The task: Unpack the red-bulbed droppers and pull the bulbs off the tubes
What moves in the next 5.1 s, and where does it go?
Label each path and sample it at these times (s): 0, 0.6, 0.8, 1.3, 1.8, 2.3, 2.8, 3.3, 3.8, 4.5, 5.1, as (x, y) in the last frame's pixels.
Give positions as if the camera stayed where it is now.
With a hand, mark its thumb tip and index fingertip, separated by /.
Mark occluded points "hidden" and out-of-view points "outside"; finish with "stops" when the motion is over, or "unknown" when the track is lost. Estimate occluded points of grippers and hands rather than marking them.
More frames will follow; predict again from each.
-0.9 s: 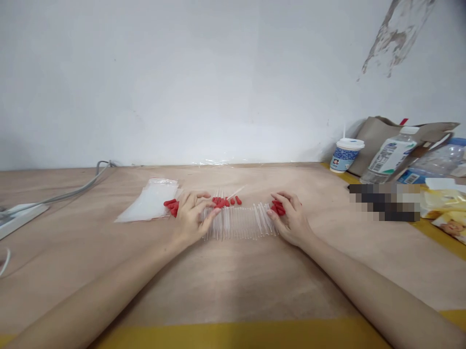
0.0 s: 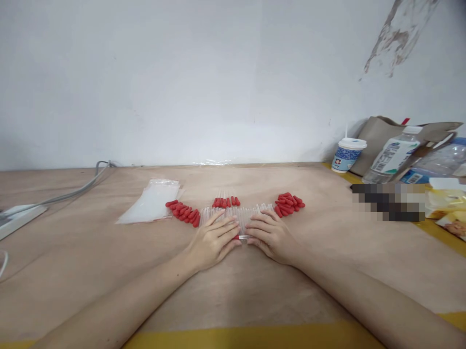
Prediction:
red rubber bulb: (235, 238) hidden hidden hidden (233, 248) (208, 218) (169, 190) (174, 196) (174, 203) hidden hidden
clear dropper tube: (245, 237) (244, 240) (245, 242) (244, 246) (244, 248) (254, 223) (272, 214) hidden hidden hidden hidden
left hand: (239, 243)/(244, 230) (239, 245)/(245, 238) (239, 247)/(243, 240) (235, 249)/(243, 245) (233, 251)/(241, 246) (204, 221)/(210, 218) (169, 195)/(166, 188) (176, 199)/(170, 199) (167, 193)/(164, 195) (221, 201)/(214, 202) (216, 196)/(214, 198)
right hand: (249, 240)/(245, 235) (249, 243)/(244, 241) (250, 245)/(248, 244) (251, 248)/(251, 247) (254, 249)/(251, 247) (266, 229)/(262, 226) (273, 212)/(269, 211) (255, 228)/(258, 218) (259, 228)/(259, 217) (267, 220)/(266, 214) (270, 217)/(269, 210)

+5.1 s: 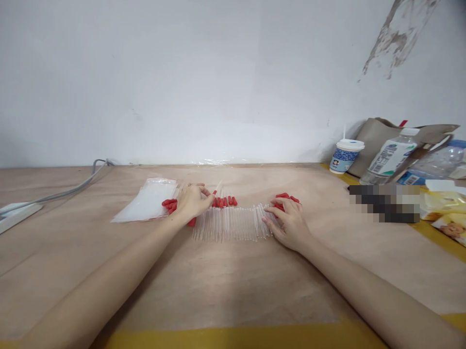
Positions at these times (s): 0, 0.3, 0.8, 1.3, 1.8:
clear dropper with red bulb: (216, 192) (223, 213) (234, 234) (235, 239) (235, 244)
left hand: (213, 196)/(210, 198) (209, 218)/(211, 213) (220, 239)/(225, 231) (232, 244)/(240, 236) (230, 249)/(238, 245)
right hand: (266, 217)/(265, 210) (263, 222)/(263, 201) (246, 238)/(240, 233) (241, 245)/(235, 235) (243, 247)/(240, 247)

